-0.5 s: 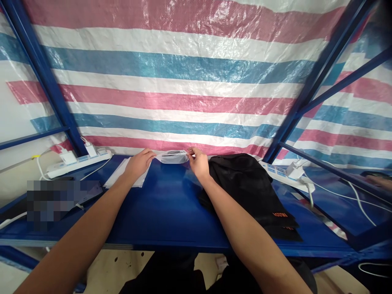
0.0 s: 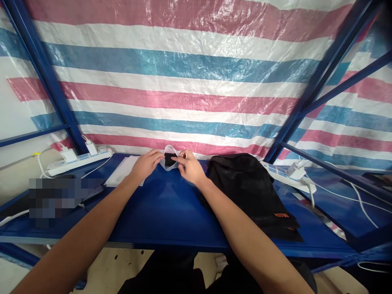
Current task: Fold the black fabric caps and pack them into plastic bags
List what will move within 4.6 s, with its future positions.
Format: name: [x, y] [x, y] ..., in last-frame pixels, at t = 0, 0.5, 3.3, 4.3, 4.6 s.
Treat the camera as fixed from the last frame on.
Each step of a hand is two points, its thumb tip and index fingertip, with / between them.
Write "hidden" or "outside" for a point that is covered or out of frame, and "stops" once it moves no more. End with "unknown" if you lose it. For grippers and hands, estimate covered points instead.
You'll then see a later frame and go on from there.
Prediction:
black fabric cap with orange logo: [170, 159] [183, 166] [174, 166] [177, 167] [175, 175]
translucent plastic bag: [170, 158] [180, 166] [135, 169] [130, 170] [130, 170]
left hand: [160, 158]/[165, 158] [175, 167]/[182, 166] [154, 166]/[147, 166] [169, 162]/[168, 156] [166, 157]/[168, 153]
right hand: [181, 163]/[172, 159] [182, 167]/[179, 161] [183, 162]/[186, 159] [184, 150]/[178, 153] [173, 157]/[178, 152]

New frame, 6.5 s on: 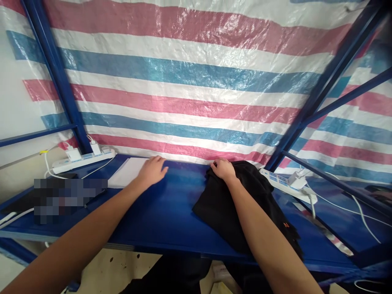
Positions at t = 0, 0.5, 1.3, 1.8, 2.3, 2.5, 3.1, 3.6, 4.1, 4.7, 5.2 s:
black fabric cap with orange logo: [236, 204] [242, 201] [242, 201] [242, 201] [233, 204] [229, 203] [167, 192] [160, 189] [168, 187] [159, 196] [161, 202]
left hand: [167, 167]/[167, 162] [153, 168]/[148, 171] [152, 162]/[154, 160] [150, 167]/[153, 164] [156, 165]/[159, 164] [172, 169]/[173, 168] [164, 169]/[164, 158] [204, 225]/[207, 206] [194, 206]/[201, 205] [138, 198]/[136, 199] [166, 261]/[175, 212]
right hand: [211, 163]/[214, 165] [190, 172]/[190, 169] [182, 178]/[182, 173] [202, 163]/[208, 163] [213, 172]/[212, 169] [214, 169]/[212, 160] [187, 176]/[185, 175] [185, 170]/[188, 164] [195, 165]/[197, 160] [167, 168]/[171, 166] [170, 165]/[171, 165]

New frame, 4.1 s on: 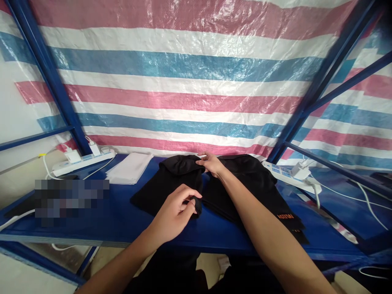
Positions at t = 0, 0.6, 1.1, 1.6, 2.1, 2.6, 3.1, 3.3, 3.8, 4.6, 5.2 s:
black fabric cap with orange logo: [168, 184] [160, 193] [162, 199] [167, 206] [165, 175] [170, 175] [172, 175] [173, 175] [176, 177] [176, 175] [174, 165]
left hand: [197, 202]/[203, 200] [140, 196]/[138, 197] [171, 257]/[178, 208] [161, 207]/[168, 198] [167, 166]/[166, 161] [171, 165]/[173, 164] [176, 176]/[177, 164] [179, 178]/[181, 164] [173, 189]/[178, 165] [175, 187]/[175, 171] [176, 170]/[175, 163]
right hand: [196, 161]/[198, 156] [168, 165]/[172, 163] [170, 162]/[172, 162] [180, 150]/[180, 156] [174, 164]/[177, 156] [174, 161]/[174, 155] [166, 162]/[165, 157] [173, 191]/[170, 161] [180, 194]/[175, 165] [178, 190]/[176, 172] [183, 161]/[180, 160]

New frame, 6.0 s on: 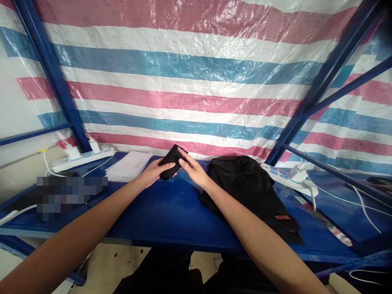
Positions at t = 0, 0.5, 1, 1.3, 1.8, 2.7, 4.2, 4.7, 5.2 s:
black fabric cap with orange logo: [171, 162] [175, 162] [184, 161] [183, 162] [172, 168] [178, 164] [172, 161] [175, 161] [168, 162]
translucent plastic bag: [129, 166] [129, 166] [129, 166] [141, 157] [162, 151] [164, 145] [169, 160] stops
left hand: [175, 164]/[176, 163] [170, 158]/[174, 155] [150, 160]/[144, 166] [149, 157]/[151, 153] [163, 163]/[168, 153] [165, 170]/[179, 149] [179, 174]/[183, 148] [176, 176]/[189, 156] [159, 159]/[166, 155]
right hand: [179, 162]/[177, 148] [178, 174]/[181, 149] [182, 169]/[190, 148] [185, 168]/[187, 149] [176, 176]/[168, 159] [178, 169]/[171, 158] [176, 159]/[174, 172] [174, 162]/[175, 178] [180, 167]/[179, 160]

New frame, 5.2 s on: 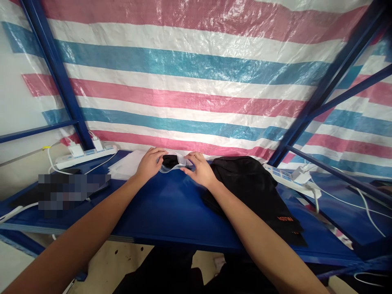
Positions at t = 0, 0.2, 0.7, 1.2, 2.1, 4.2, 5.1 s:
black fabric cap with orange logo: [171, 161] [172, 160] [175, 159] [179, 158] [180, 165] [103, 151] [103, 151]
translucent plastic bag: [173, 162] [174, 160] [180, 164] [180, 158] [180, 163] [103, 151] [103, 151]
black fabric cap with orange logo: [248, 191] [248, 191] [248, 191] [248, 191] [248, 191] [248, 191] [240, 192]
left hand: [162, 158]/[169, 154] [166, 159]/[170, 160] [179, 166]/[181, 167] [166, 154]/[166, 154] [172, 158]/[172, 157] unknown
right hand: [183, 166]/[183, 159] [183, 166]/[181, 165] [184, 165]/[180, 167] [194, 153]/[195, 155] [198, 152]/[201, 155] [133, 145]/[135, 139] [211, 158]/[209, 159]

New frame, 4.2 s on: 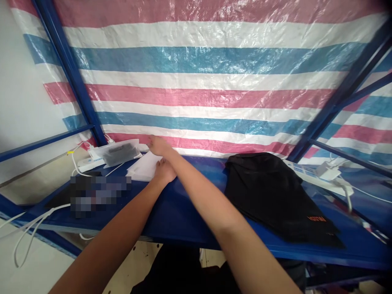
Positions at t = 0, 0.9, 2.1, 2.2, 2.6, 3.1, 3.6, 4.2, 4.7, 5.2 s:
black fabric cap with orange logo: [273, 193] [266, 192] [187, 177] [188, 177] [199, 193] [181, 198] [191, 203] [192, 177] [202, 180] [202, 178]
right hand: [149, 147]/[151, 140] [230, 157]/[228, 157] [216, 160]/[217, 158] [215, 161]/[215, 157] [215, 148]/[213, 160] [170, 167]/[166, 166] [198, 167]/[192, 169] [195, 171]/[196, 176] [199, 172]/[197, 162] [205, 193]/[201, 163]

